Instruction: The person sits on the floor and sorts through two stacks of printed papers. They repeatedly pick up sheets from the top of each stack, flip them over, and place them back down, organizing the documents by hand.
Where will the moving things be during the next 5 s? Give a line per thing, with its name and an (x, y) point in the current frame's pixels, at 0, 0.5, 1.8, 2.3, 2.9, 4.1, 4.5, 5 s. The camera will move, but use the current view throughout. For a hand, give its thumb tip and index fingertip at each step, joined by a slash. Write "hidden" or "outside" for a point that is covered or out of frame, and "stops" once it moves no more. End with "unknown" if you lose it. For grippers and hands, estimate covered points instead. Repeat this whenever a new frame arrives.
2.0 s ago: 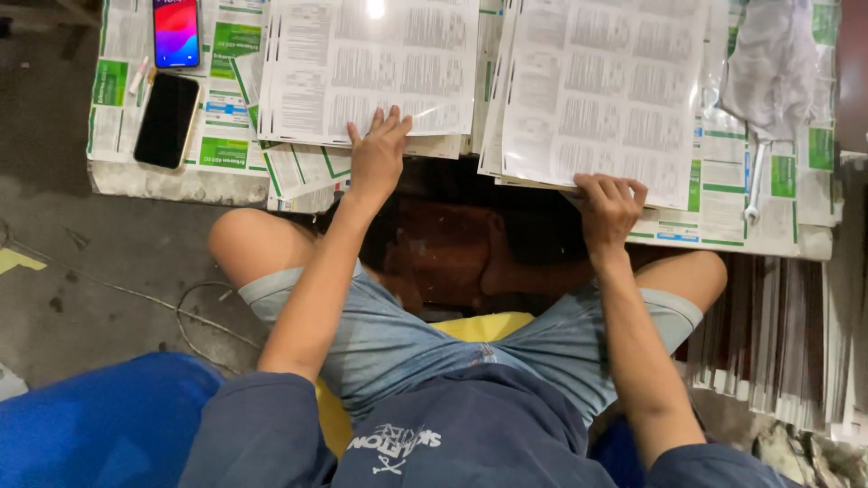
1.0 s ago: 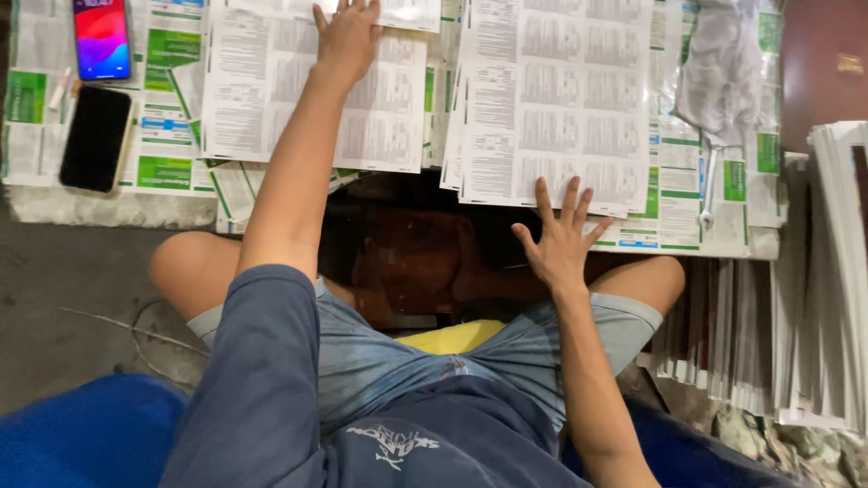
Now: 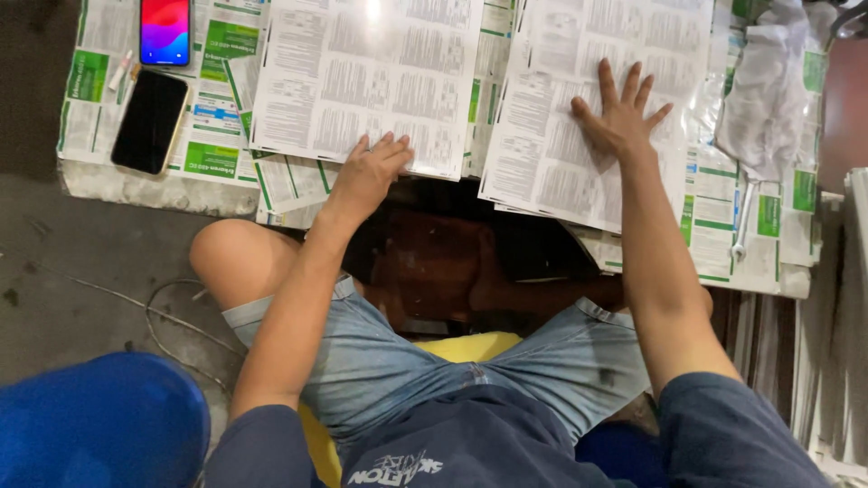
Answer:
printed sheet: (369, 81) (398, 69) (367, 128) (380, 89) outside hidden hidden hidden
printed sheet: (583, 149) (583, 149) (606, 136) (610, 149) (611, 97) (613, 60) hidden hidden
printed sheet: hidden hidden hidden (343, 142) (343, 142) (372, 64) stops
printed sheet: hidden hidden hidden hidden hidden (596, 133) (596, 133) (621, 153)
left hand: (396, 169)/(408, 152) (397, 162)/(408, 148) (384, 156)/(394, 144) (392, 123)/(397, 114) (424, 17)/(427, 7) (391, 144)/(395, 140) (387, 147)/(387, 140) (383, 147)/(382, 139)
right hand: (570, 104)/(603, 63) (539, 198)/(580, 142) (620, 183)/(614, 179) (581, 213)/(579, 182) (542, 230)/(576, 190) (564, 92)/(603, 50) (532, 231)/(563, 170) (582, 215)/(572, 197)

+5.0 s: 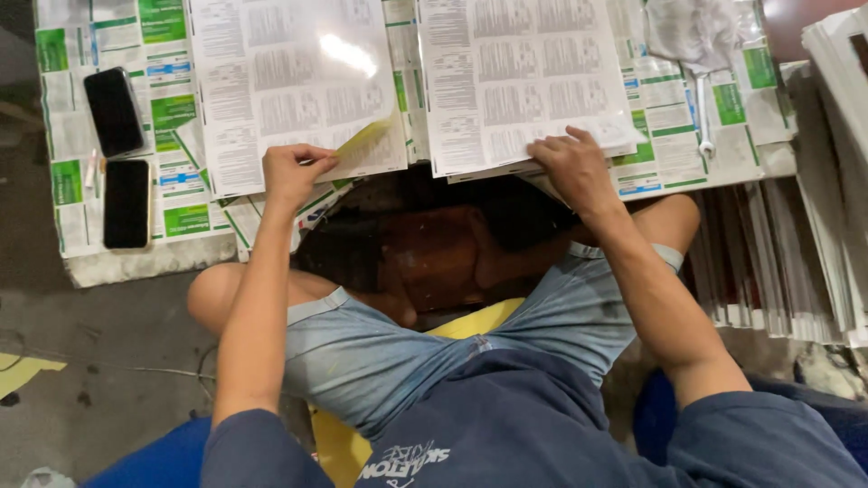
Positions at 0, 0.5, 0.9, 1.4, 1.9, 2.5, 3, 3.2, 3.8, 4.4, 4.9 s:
printed sheet: (296, 84) (297, 105) (294, 97) (296, 74) (288, 35) hidden hidden hidden hidden hidden hidden
printed sheet: (523, 79) (516, 103) (516, 100) (514, 73) (503, 29) (483, 25) (468, 26) (468, 11) hidden hidden hidden
printed sheet: hidden hidden hidden (296, 136) (296, 136) (296, 136) (296, 136) (277, 110) (276, 118) (279, 121) (290, 127)
printed sheet: hidden hidden hidden hidden hidden hidden hidden (459, 95) (459, 95) (488, 104) (502, 104)
left hand: (334, 159)/(331, 152) (332, 148)/(327, 144) (313, 122)/(313, 120) (342, 124)/(341, 123) (331, 59)/(331, 66) (372, 133)/(355, 96) (350, 175)/(346, 144) (345, 168)/(342, 147) (338, 163)/(332, 157) (327, 160)/(324, 156) (346, 155)/(340, 133)
right hand: (541, 159)/(525, 146) (530, 165)/(533, 160) (540, 157)/(542, 160) (539, 163)/(527, 139) (542, 143)/(537, 130) (511, 177)/(519, 128) (501, 91)/(506, 46) (494, 66)/(502, 20) (506, 196)/(500, 134) (505, 170)/(515, 164) (519, 148)/(535, 139)

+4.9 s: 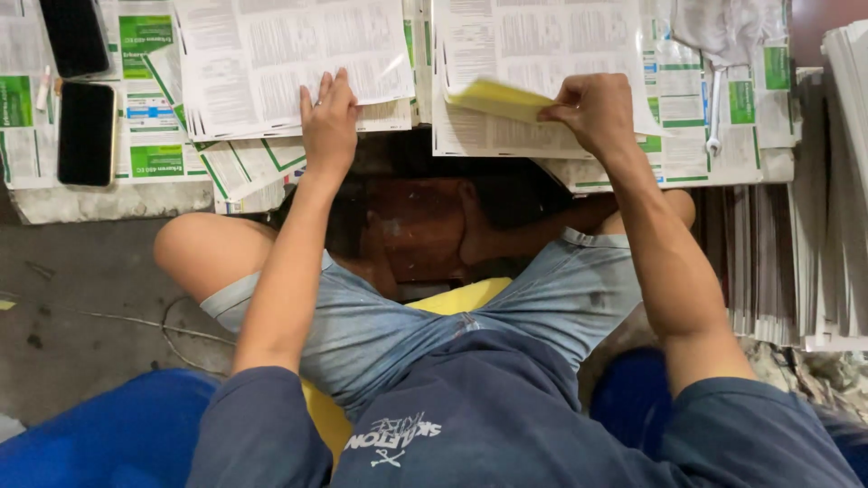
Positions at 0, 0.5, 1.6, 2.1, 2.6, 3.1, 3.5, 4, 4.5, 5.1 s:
printed sheet: (293, 60) (291, 41) hidden hidden hidden hidden hidden hidden hidden hidden
printed sheet: (542, 57) (552, 56) outside outside hidden hidden hidden hidden hidden hidden
printed sheet: hidden (279, 48) (279, 48) (279, 48) (292, 47) (290, 22) outside outside outside hidden
printed sheet: hidden hidden (509, 78) (509, 78) (509, 78) (535, 55) (535, 17) (521, 22) (528, 24) (535, 11)
left hand: (350, 101)/(346, 75) (345, 74)/(339, 50) (373, 131)/(350, 91) (328, 121)/(326, 100) (325, 101)/(323, 98) (328, 98)/(328, 99) (326, 99)/(325, 97) (308, 61)/(310, 45) outside (354, 130)/(340, 77)
right hand: (540, 113)/(558, 105) (545, 124)/(538, 111) (513, 37)/(500, 12) outside (513, 137)/(520, 83) (545, 117)/(546, 114) (543, 131)/(540, 132) (521, 106)/(519, 88) (523, 120)/(516, 100) (506, 124)/(526, 76)

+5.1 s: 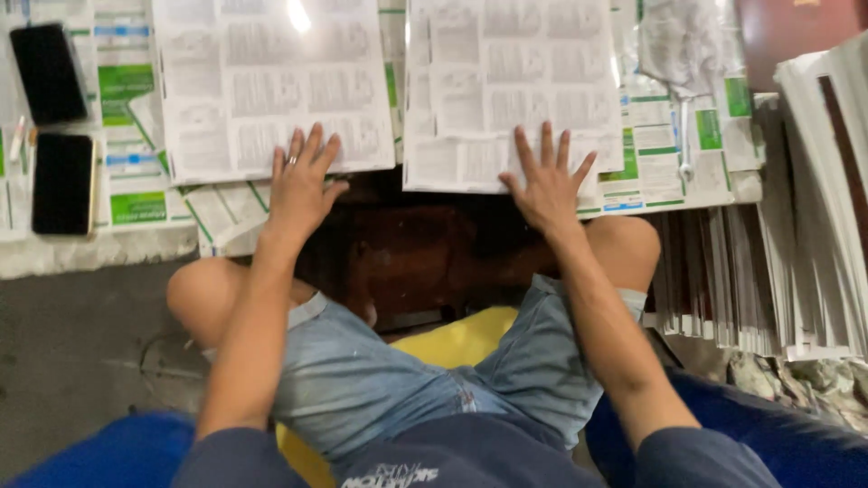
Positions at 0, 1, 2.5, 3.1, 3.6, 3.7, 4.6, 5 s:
printed sheet: (274, 87) (277, 102) (259, 44) hidden hidden hidden hidden hidden
printed sheet: (502, 163) (502, 163) (498, 60) (499, 65) (498, 38) (496, 19) hidden hidden
printed sheet: hidden hidden (271, 107) (271, 107) (271, 107) (273, 91) (271, 112) (242, 106)
printed sheet: hidden hidden hidden hidden (512, 120) (512, 120) (511, 109) (521, 97)
left hand: (348, 189)/(332, 139) (328, 150)/(327, 144) (311, 62)/(312, 48) (330, 121)/(316, 90) (322, 174)/(318, 150) (313, 167)/(315, 156) (297, 144)/(296, 135) (303, 140)/(307, 130)
right hand: (500, 177)/(518, 132) (483, 181)/(490, 117) (529, 154)/(518, 127) (522, 152)/(519, 128) (485, 105)/(502, 59) (480, 81)/(497, 36) (523, 170)/(507, 150) (546, 135)/(539, 134)

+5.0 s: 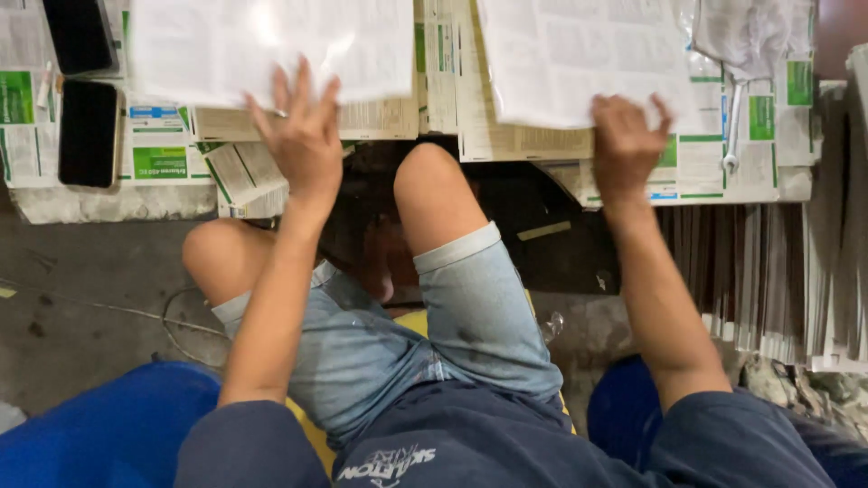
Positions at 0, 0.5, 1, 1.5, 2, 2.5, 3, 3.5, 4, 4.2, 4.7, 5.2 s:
printed sheet: (274, 49) (302, 14) outside hidden hidden hidden hidden hidden hidden hidden hidden hidden
printed sheet: (583, 61) (570, 38) (572, 7) outside outside hidden hidden hidden hidden hidden hidden hidden
printed sheet: (305, 122) (305, 122) (305, 122) (305, 122) (305, 7) (303, 49) (302, 55) (288, 33) (301, 30) outside outside hidden
printed sheet: hidden hidden hidden (549, 31) (549, 31) (549, 31) (563, 38) (566, 16) (575, 33) (577, 10) outside outside
left hand: (337, 92)/(341, 81) (350, 53)/(352, 37) outside (366, 130)/(358, 84) (356, 93)/(355, 86) (355, 110)/(348, 101) (351, 97)/(343, 89) (314, 43)/(313, 46) (350, 88)/(358, 61) (352, 55)/(359, 33) outside (380, 94)/(363, 45)
right hand: (602, 107)/(594, 105) (539, 153)/(564, 104) (540, 159)/(567, 107) (549, 62)/(575, 10) outside (539, 154)/(547, 92) (571, 97)/(576, 100) (624, 49)/(621, 49) (568, 130)/(574, 95) (552, 145)/(570, 98) (550, 142)/(571, 96) (557, 90)/(577, 44)

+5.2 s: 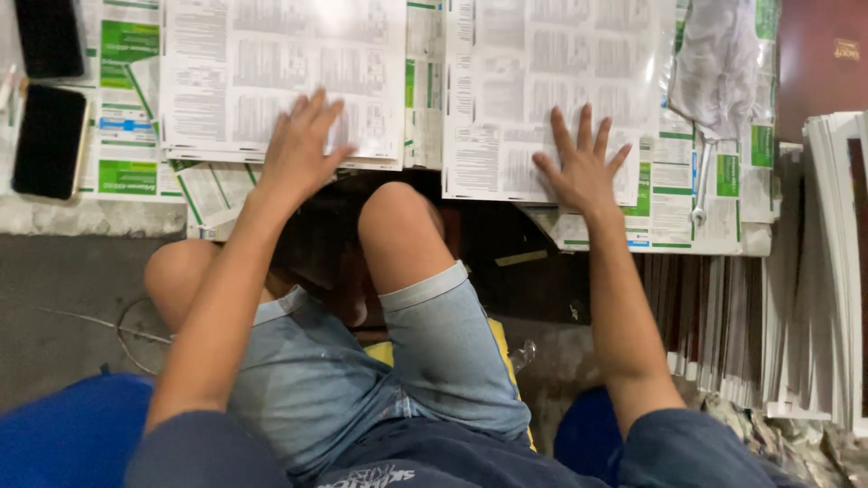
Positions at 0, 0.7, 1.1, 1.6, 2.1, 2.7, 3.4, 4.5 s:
printed sheet: (563, 65) outside hidden hidden hidden hidden hidden hidden
printed sheet: (282, 79) (282, 79) (275, 90) (262, 82) (242, 89) (270, 59) hidden hidden
printed sheet: (540, 165) (540, 165) (540, 165) (527, 133) (561, 137) (532, 122) (519, 76) hidden
printed sheet: hidden hidden hidden hidden (270, 133) (270, 133) (270, 133) (272, 115)
printed sheet: hidden hidden hidden hidden hidden hidden (518, 164) (536, 126)
left hand: (354, 150)/(338, 101) (326, 161)/(328, 142) (315, 155)/(311, 151) (301, 146)/(301, 141) (294, 122)/(294, 126) (320, 81)/(316, 78) (345, 105)/(337, 71) (316, 145)/(318, 145)
right hand: (533, 157)/(555, 113) (526, 61)/(555, 16) (521, 212)/(536, 151) (557, 179)/(561, 178) (600, 144)/(598, 143) (542, 187)/(544, 177) (521, 157)/(541, 111) (553, 202)/(540, 177)

